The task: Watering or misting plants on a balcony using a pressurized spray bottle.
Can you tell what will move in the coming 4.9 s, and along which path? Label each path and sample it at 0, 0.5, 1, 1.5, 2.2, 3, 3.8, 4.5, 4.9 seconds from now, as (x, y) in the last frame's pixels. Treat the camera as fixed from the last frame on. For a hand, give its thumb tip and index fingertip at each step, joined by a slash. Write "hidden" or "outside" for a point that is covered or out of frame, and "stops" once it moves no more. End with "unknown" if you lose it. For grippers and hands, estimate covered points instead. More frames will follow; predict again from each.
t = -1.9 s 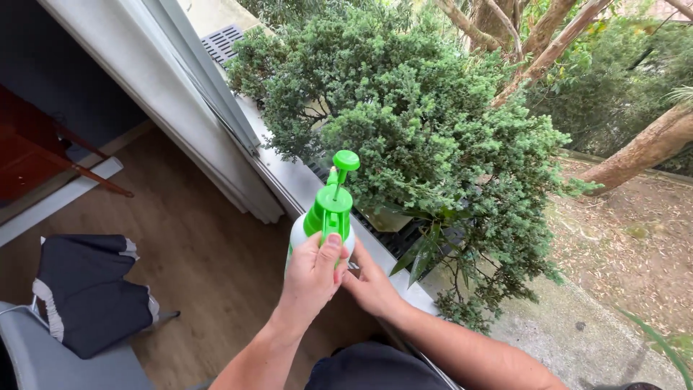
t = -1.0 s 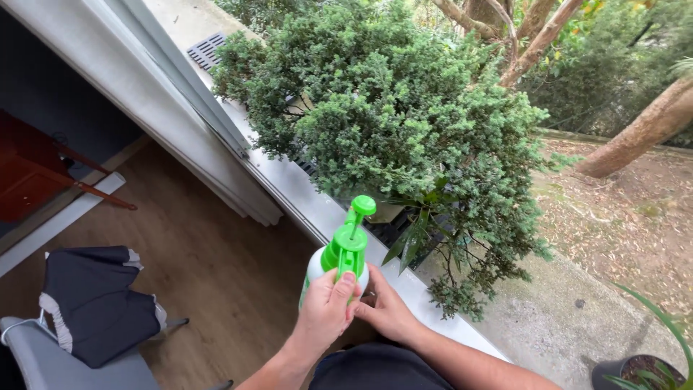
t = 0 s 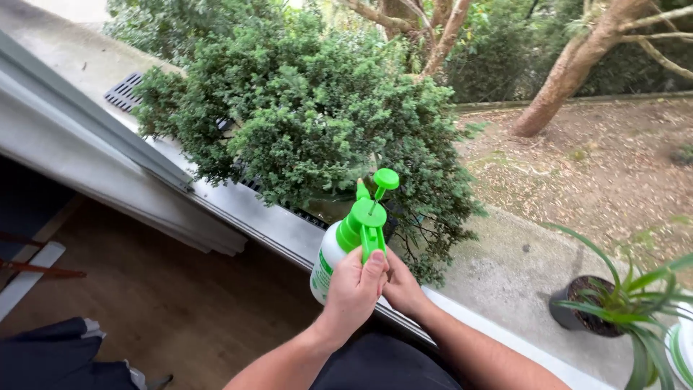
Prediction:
white and green pump spray bottle: (344, 246) (383, 236) (422, 201) (428, 198) (413, 215) (486, 234) (505, 255) (511, 255) (501, 259)
left hand: (379, 252)/(385, 269) (433, 232)/(440, 247) (489, 180)/(490, 197) (506, 184)/(500, 199) (474, 204)/(474, 220) (516, 245)/(510, 261) (505, 268)/(498, 267) (495, 264)/(495, 261) (493, 259)/(493, 255)
right hand: (368, 273)/(367, 241) (409, 266)/(404, 247) (444, 228)/(437, 208) (441, 234)/(439, 211) (433, 246)/(422, 232) (489, 269)/(491, 237) (509, 262)/(512, 240) (504, 206)/(516, 212) (485, 221)/(496, 225)

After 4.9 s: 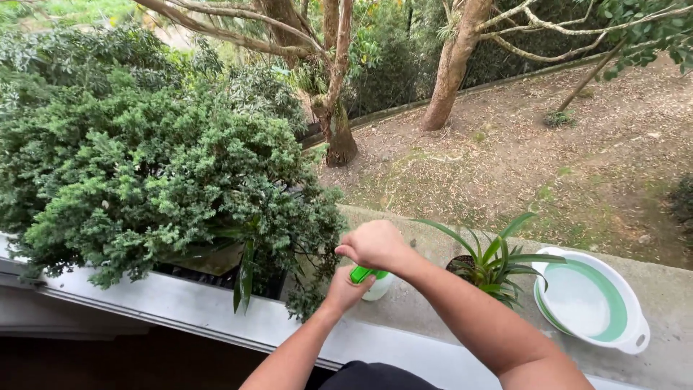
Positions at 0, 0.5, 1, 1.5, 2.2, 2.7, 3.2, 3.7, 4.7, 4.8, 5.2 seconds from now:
white and green pump spray bottle: (372, 280) (373, 284) (375, 272) (376, 282) (375, 282) (374, 280) (380, 256) (318, 277) (224, 295) (229, 290) (247, 312)
left hand: (374, 278)/(375, 274) (377, 281)/(376, 280) (376, 281)/(375, 281) (379, 281)/(378, 279) (377, 279)/(374, 279) (380, 280)/(378, 282) (397, 279)/(387, 285) (325, 313)/(347, 324) (272, 289)/(271, 296) (286, 284)/(281, 293) (301, 299)/(300, 302)
right hand: (338, 252)/(353, 251) (341, 260)/(359, 259) (341, 240)/(366, 234) (343, 265)/(360, 262) (345, 261)/(362, 259) (344, 257)/(360, 252) (409, 242)/(413, 229) (352, 288)/(349, 255) (291, 287)/(277, 256) (301, 283)/(282, 254) (321, 296)/(291, 283)

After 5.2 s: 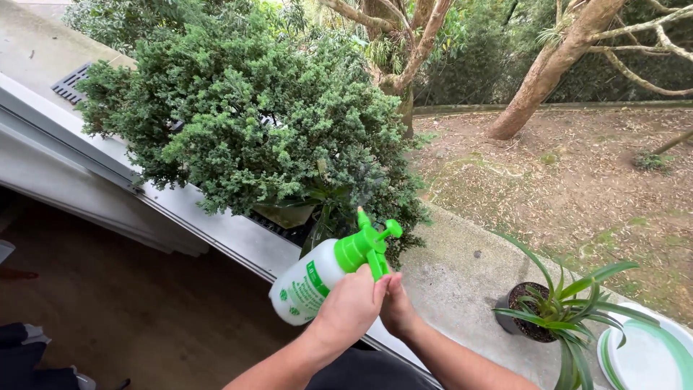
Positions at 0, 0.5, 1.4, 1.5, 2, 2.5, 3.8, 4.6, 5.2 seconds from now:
white and green pump spray bottle: (325, 272) (339, 274) (297, 277) (303, 281) (346, 282) (294, 281) (260, 235) (266, 229) (214, 236)
left hand: (388, 276)/(382, 279) (413, 272)/(397, 281) (357, 262)/(350, 272) (362, 269)/(354, 277) (408, 282)/(394, 292) (345, 269)/(344, 273) (310, 258)/(297, 258) (311, 254)/(300, 252) (262, 249)/(253, 251)
right hand: (400, 279)/(363, 255) (421, 271)/(376, 264) (363, 256)/(333, 258) (369, 263)/(338, 259) (416, 280)/(379, 275) (354, 264)/(331, 251) (305, 233)/(298, 232) (305, 232)/(304, 223) (257, 233)/(255, 225)

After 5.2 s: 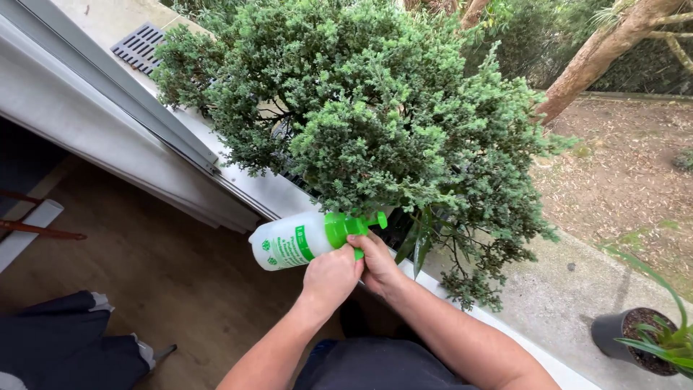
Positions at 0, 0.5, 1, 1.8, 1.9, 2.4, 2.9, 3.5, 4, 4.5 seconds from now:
white and green pump spray bottle: (306, 238) (333, 239) (262, 224) (234, 222) (228, 220) (236, 219) (280, 225) (348, 239) (367, 245) (373, 240)
left hand: (362, 259)/(350, 259) (383, 273)/(369, 269) (305, 261)/(295, 257) (266, 257)/(257, 257) (261, 258)/(253, 257) (270, 256)/(261, 254) (325, 265)/(315, 263) (410, 265)/(394, 267) (413, 251)/(403, 261) (419, 242)/(411, 253)
right hand: (351, 238)/(345, 228) (377, 249)/(373, 236) (304, 238)/(305, 227) (277, 238)/(276, 234) (268, 237)/(269, 229) (277, 235)/(278, 227) (323, 244)/(328, 228) (400, 244)/(390, 234) (420, 258)/(401, 239) (401, 263)/(405, 223)

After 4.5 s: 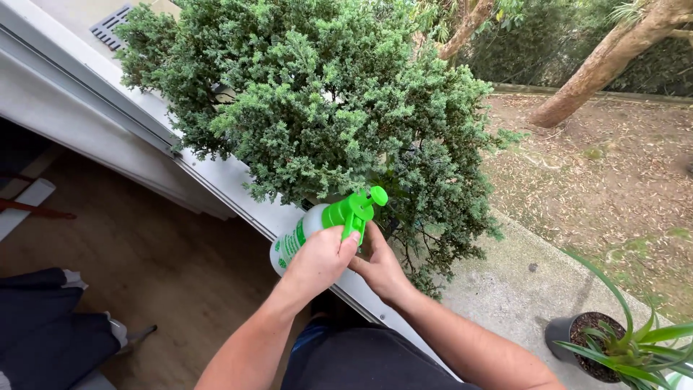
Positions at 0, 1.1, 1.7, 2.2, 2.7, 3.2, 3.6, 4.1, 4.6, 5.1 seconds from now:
white and green pump spray bottle: (314, 231) (322, 247) (325, 239) (326, 238) (334, 228) (318, 227) (328, 250) (309, 249) (293, 245) (297, 214)
left hand: (355, 234)/(350, 246) (375, 248)/(368, 257) (383, 237)/(378, 242) (380, 236)/(374, 246) (386, 233)/(381, 244) (367, 232)/(363, 239) (377, 247)/(375, 257) (360, 252)/(355, 264) (341, 264)/(326, 271) (335, 254)/(326, 253)
right hand: (341, 256)/(353, 216) (353, 256)/(352, 231) (360, 243)/(356, 227) (360, 245)/(356, 231) (368, 238)/(367, 213) (350, 238)/(353, 209) (363, 258)/(360, 240) (347, 262)/(346, 245) (354, 251)/(332, 245) (353, 226)/(328, 224)

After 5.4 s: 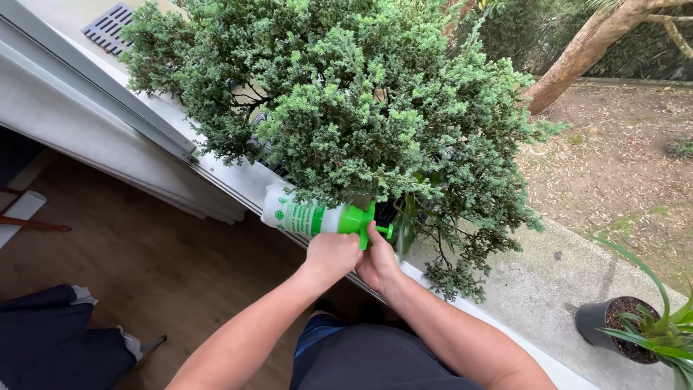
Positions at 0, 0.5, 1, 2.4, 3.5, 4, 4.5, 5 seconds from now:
white and green pump spray bottle: (318, 216) (296, 221) (275, 209) (227, 208) (325, 234) (352, 244) (377, 233) (345, 239)
left hand: (359, 251)/(349, 251) (334, 254)/(324, 255) (307, 252)/(298, 250) (268, 244)/(256, 243) (373, 256)/(367, 257) (406, 251)/(395, 257) (433, 237)/(421, 244) (401, 244)/(387, 252)
right hand: (374, 222)/(352, 222) (349, 229)/(334, 228) (327, 226)/(317, 223) (284, 214)/(274, 215) (390, 245)/(377, 226) (412, 246)/(402, 225) (438, 233)/(420, 210) (404, 239)/(388, 218)

